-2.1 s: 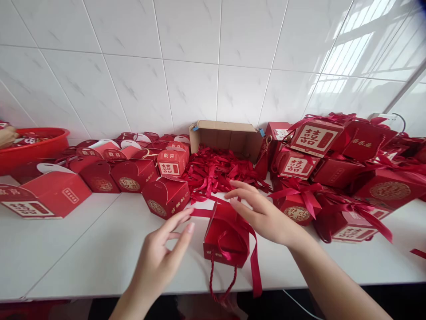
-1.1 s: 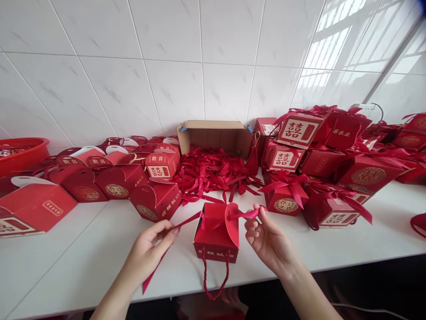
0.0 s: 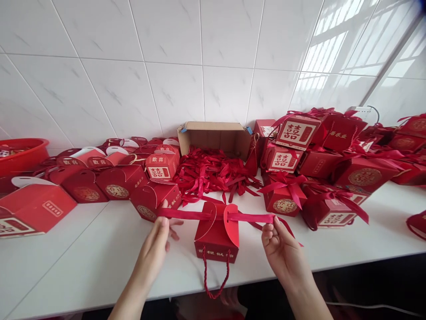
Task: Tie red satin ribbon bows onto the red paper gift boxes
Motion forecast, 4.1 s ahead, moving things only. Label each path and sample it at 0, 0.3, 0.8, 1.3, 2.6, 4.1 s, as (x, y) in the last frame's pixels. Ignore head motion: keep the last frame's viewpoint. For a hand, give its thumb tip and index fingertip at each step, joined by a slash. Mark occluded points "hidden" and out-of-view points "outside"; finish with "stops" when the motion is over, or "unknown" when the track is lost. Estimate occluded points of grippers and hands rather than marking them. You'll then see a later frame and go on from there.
small red paper gift box with rope handles: (217, 235) (217, 235) (217, 241) (219, 244) (221, 242) (221, 235)
red satin ribbon: (225, 216) (225, 214) (227, 211) (230, 207) (226, 162) (222, 209)
left hand: (170, 219)/(178, 216) (150, 195)/(157, 186) (173, 150)/(182, 143) (193, 136)/(203, 134) (233, 161)/(212, 160) (154, 212)/(149, 184)
right hand: (273, 219)/(274, 219) (289, 206)/(288, 209) (263, 146)/(259, 156) (252, 133)/(248, 135) (237, 145)/(231, 145) (297, 200)/(307, 219)

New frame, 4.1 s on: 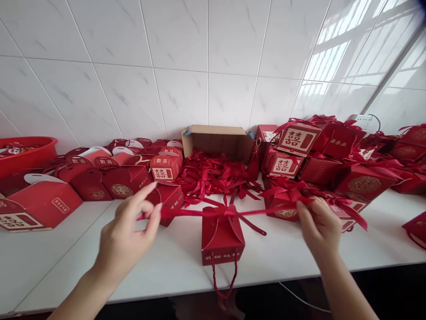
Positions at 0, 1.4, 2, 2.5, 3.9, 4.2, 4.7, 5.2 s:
small red paper gift box with rope handles: (222, 236) (227, 242) (228, 243) (224, 244) stops
red satin ribbon: (225, 212) (225, 226) (234, 216) (227, 216) (225, 214) (222, 211) (222, 219) (223, 216)
left hand: (160, 212)/(157, 184) (212, 224)/(189, 231) (232, 217)/(223, 209) (215, 217)/(213, 206) (224, 214)/(222, 213) (217, 213)/(216, 218) (218, 224)/(216, 224) (216, 218)/(216, 218)
right hand: (298, 206)/(306, 225) (250, 225)/(259, 237) (247, 221)/(243, 217) (230, 217)/(227, 222) (223, 216)/(230, 237) (224, 216)/(227, 229) (224, 221)/(222, 221) (221, 222)/(220, 229)

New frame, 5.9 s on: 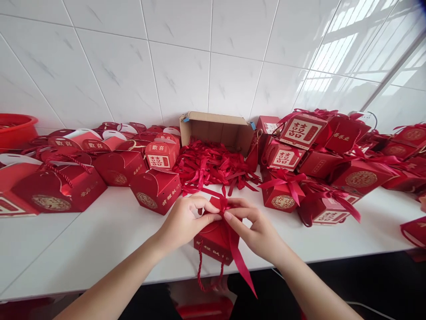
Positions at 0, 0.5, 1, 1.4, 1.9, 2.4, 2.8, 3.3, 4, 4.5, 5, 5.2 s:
red satin ribbon: (224, 209) (225, 217) (225, 220) (226, 223) (227, 224) (228, 220) (229, 218) stops
left hand: (221, 214)/(220, 216) (222, 219)/(222, 220) (221, 218)/(221, 220) (215, 212)/(218, 216) (216, 227)/(214, 225) (222, 210)/(217, 216) (231, 208)/(219, 221) (231, 216)/(211, 224) (229, 213)/(220, 223) (227, 218)/(214, 227) (230, 220)/(221, 225) (230, 220)/(221, 225)
right hand: (225, 215)/(217, 223) (243, 221)/(230, 218) (227, 210)/(224, 198) (237, 231)/(215, 232) (236, 231)/(217, 234) (239, 225)/(219, 230) (239, 214)/(237, 208) (239, 205)/(254, 205) (237, 208)/(241, 215) (237, 201)/(241, 212) (243, 215)/(238, 205) (242, 214)/(236, 203)

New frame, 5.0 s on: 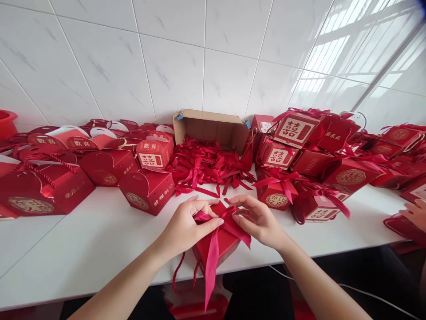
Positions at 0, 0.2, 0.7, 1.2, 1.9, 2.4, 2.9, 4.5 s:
left hand: (223, 221)/(213, 226) (223, 221)/(213, 226) (222, 221)/(213, 225) (221, 215)/(204, 225) (221, 217)/(199, 222) (223, 217)/(203, 222) (221, 216)/(201, 221) (214, 208)/(198, 219)
right hand: (236, 215)/(231, 205) (235, 214)/(229, 204) (234, 215)/(221, 206) (231, 211)/(224, 206) (239, 207)/(227, 204) (232, 206)/(228, 210) (235, 207)/(239, 211) (230, 215)/(226, 217)

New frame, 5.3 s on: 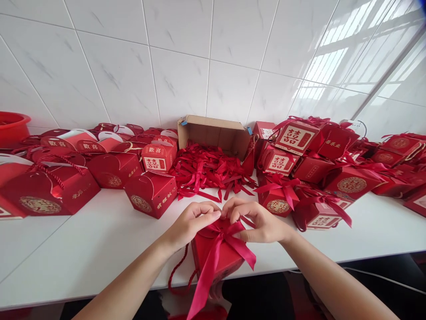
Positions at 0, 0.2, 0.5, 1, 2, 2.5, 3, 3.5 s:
right hand: (235, 239)/(236, 233) (235, 237)/(236, 232) (232, 241)/(232, 235) (235, 243)/(233, 238) (237, 244)/(240, 236) (239, 238)/(241, 230) (236, 215)/(231, 212) (240, 220)/(238, 212)

